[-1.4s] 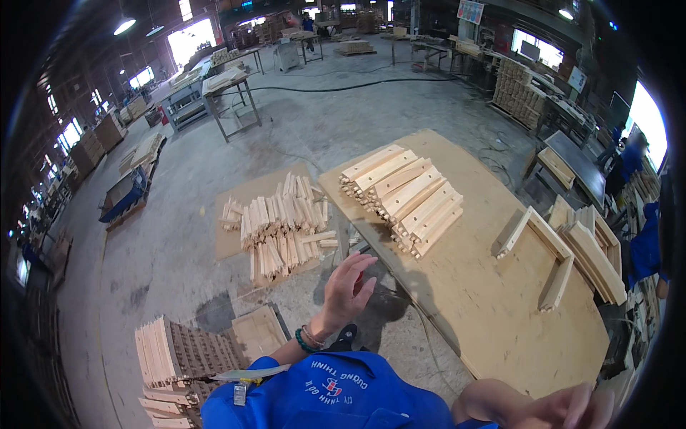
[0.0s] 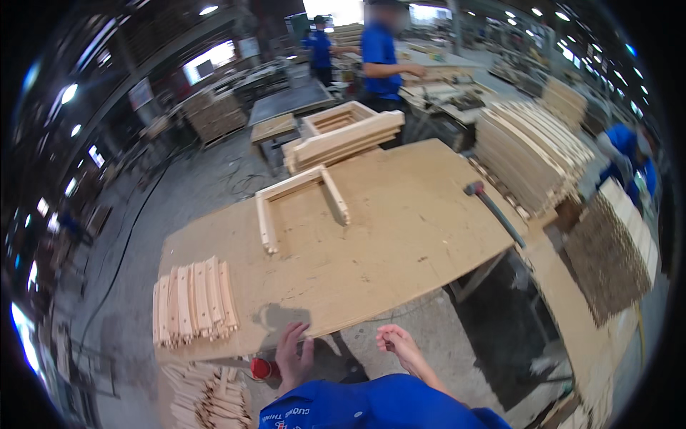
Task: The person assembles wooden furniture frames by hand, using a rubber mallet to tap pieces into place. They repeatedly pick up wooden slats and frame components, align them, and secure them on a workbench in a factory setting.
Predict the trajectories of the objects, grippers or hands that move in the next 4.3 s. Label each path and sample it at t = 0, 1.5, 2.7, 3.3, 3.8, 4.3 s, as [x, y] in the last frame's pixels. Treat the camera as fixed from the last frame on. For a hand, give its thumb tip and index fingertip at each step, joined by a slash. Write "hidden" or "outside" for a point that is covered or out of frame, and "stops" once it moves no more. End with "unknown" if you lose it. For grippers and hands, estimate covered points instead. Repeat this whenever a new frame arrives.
left hand: [312, 340]/[308, 326] [382, 264]/[380, 254] [272, 222]/[275, 230] [283, 173]/[283, 154] [268, 194]/[270, 151] [238, 203]/[207, 190]
right hand: [387, 333]/[381, 329] [496, 227]/[499, 214] [340, 190]/[332, 201] [388, 227]/[383, 222] stops

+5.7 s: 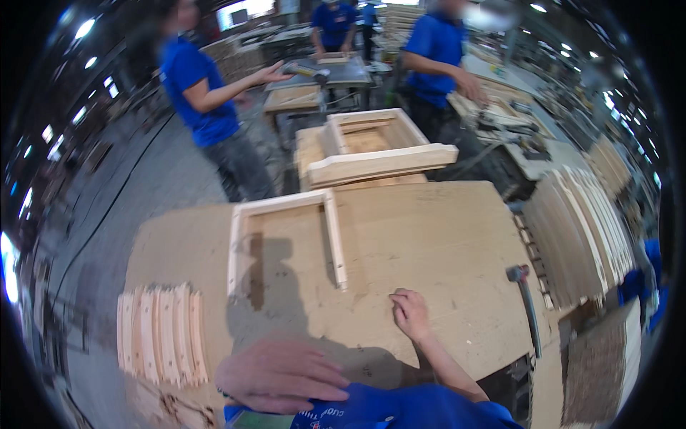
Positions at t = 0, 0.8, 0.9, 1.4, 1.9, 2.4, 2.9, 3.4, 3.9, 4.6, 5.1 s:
rubber mallet: [528, 307] [528, 307] [528, 307] [528, 307] [528, 307] [528, 307] [539, 313] [535, 311] [543, 316] stops
left hand: [310, 403]/[343, 389] [293, 390]/[319, 373] [294, 388]/[320, 369] [299, 375]/[319, 351] [352, 338]/[361, 325] [368, 354]/[372, 345] [364, 362]/[367, 363] [366, 360]/[361, 355] [383, 338]/[374, 330] [521, 333]/[519, 328] [511, 329]/[506, 326]
right hand: [399, 305]/[394, 297] [396, 305]/[392, 298] [396, 305]/[392, 297] [396, 305]/[393, 297] [396, 306]/[393, 298] [398, 304]/[393, 296] [520, 308]/[526, 298] [525, 308]/[527, 308] [531, 315]/[541, 308] [542, 409]/[549, 407] [534, 409]/[542, 407]

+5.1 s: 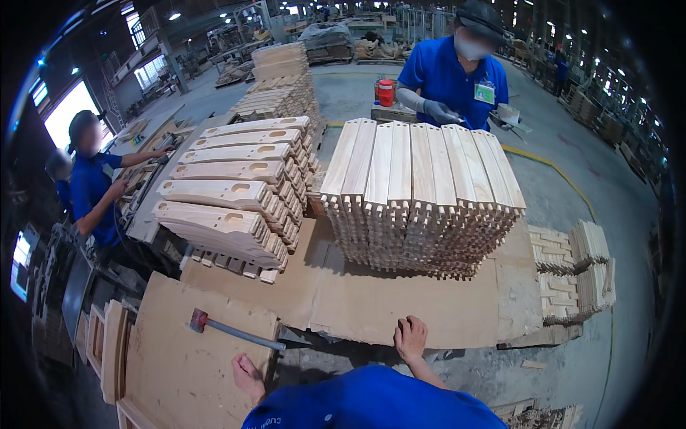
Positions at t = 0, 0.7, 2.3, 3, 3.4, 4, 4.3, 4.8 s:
left hand: [243, 357]/[242, 356] [243, 356]/[242, 355] [244, 356]/[242, 356] [243, 356]/[241, 355] [243, 352]/[241, 351] [467, 229]/[466, 220] [463, 213]/[461, 205] [469, 217]/[467, 218]
right hand: [398, 330]/[402, 319] [397, 330]/[402, 319] [397, 331]/[402, 320] [399, 330]/[403, 320] [485, 254]/[501, 245] [498, 216]/[524, 186] [498, 216]/[505, 192] [502, 220]/[507, 202]

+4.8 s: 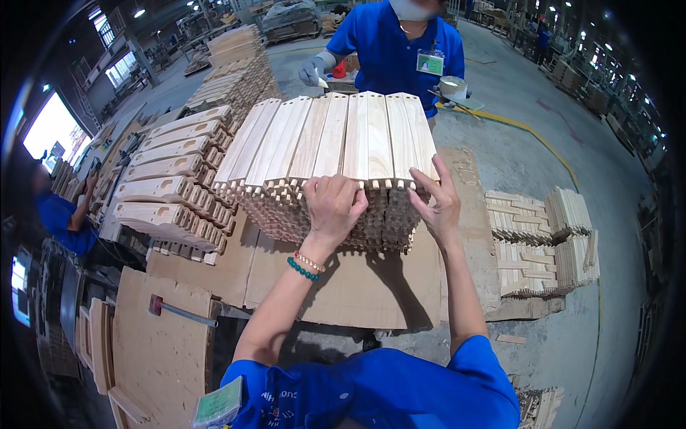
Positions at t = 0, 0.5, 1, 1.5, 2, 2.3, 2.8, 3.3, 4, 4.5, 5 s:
bunch of wooden slats: [388, 137] [393, 152] [389, 156] [401, 182] [206, 324] outside outside outside outside stops
small bunch of wooden slats: hidden hidden hidden hidden hidden hidden hidden hidden hidden [245, 172] [300, 144]
left hand: [360, 190]/[355, 192] [328, 202]/[326, 203] [357, 190]/[368, 201] [387, 216]/[389, 212] [220, 377]/[219, 357] outside outside outside outside [131, 348]/[114, 336] [250, 231]/[245, 212]
right hand: [415, 191]/[416, 169] [463, 187]/[454, 183] [438, 183]/[427, 188] [438, 205]/[429, 200] [251, 337]/[251, 315] outside/[204, 423] outside outside [200, 399]/[203, 400] [289, 304]/[291, 287] [301, 186]/[312, 144]

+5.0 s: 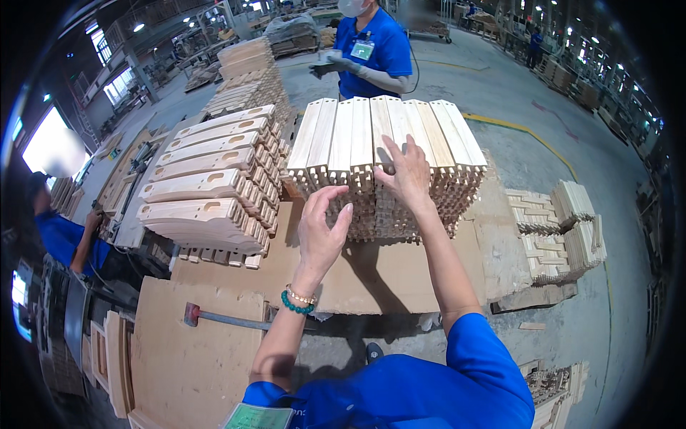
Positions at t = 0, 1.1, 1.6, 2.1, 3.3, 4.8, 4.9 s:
small bunch of wooden slats: [390, 131] [349, 186] [212, 366] [214, 373] stops
bunch of wooden slats: [314, 134] [314, 134] [314, 134] [314, 134] [309, 156] [205, 415] outside
bunch of wooden slats: [352, 134] [352, 134] [352, 134] [352, 134] [353, 156] [217, 380] [218, 408]
left hand: [349, 208]/[344, 190] [246, 313]/[237, 293] outside [239, 283]/[219, 257] [327, 217]/[299, 176] [244, 420]/[233, 412] outside
right hand: [376, 173]/[388, 135] [351, 184]/[339, 134] [224, 384]/[206, 354] [337, 205]/[345, 162] [356, 215]/[368, 178] [253, 388]/[248, 383] [246, 412]/[245, 408]

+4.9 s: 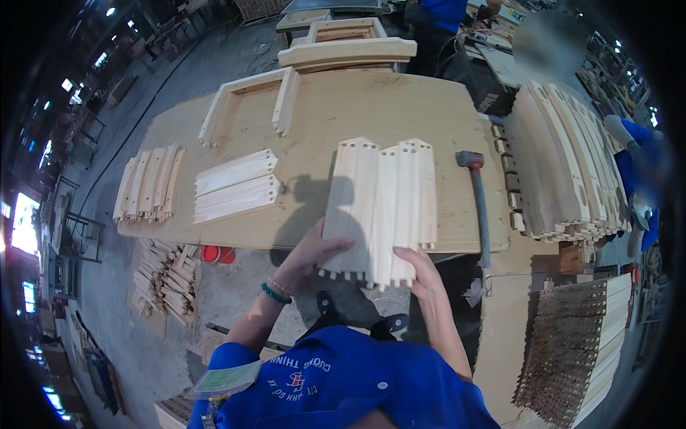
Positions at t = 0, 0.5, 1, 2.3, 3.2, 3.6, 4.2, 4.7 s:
rubber mallet: [479, 204] [479, 204] [479, 204] [479, 204] [479, 204] [483, 192] [434, 182] [478, 201]
bunch of wooden slats: [236, 187] [236, 187] [236, 187] [198, 155] [204, 136] stops
bunch of wooden slats: [352, 209] [318, 194] [305, 179] [190, 187] [194, 165] stops
bunch of wooden slats: [401, 212] [364, 205] [357, 198] [362, 202] stops
curved wooden rail with holes: hidden hidden hidden [163, 178] [147, 166] [196, 128] [244, 141] [226, 137]
left hand: [352, 241]/[349, 223] [328, 224]/[313, 192] [331, 214]/[316, 172] [216, 188]/[211, 170] [151, 169]/[150, 164] [207, 122]/[207, 117] [253, 136]/[253, 138] [233, 135]/[237, 131]
right hand: [398, 247]/[391, 237] [382, 229]/[396, 227] [349, 233]/[373, 200] [229, 227]/[219, 205] [454, 207]/[469, 198] [478, 205]/[490, 200] [386, 166]/[390, 154] [472, 216]/[487, 209]

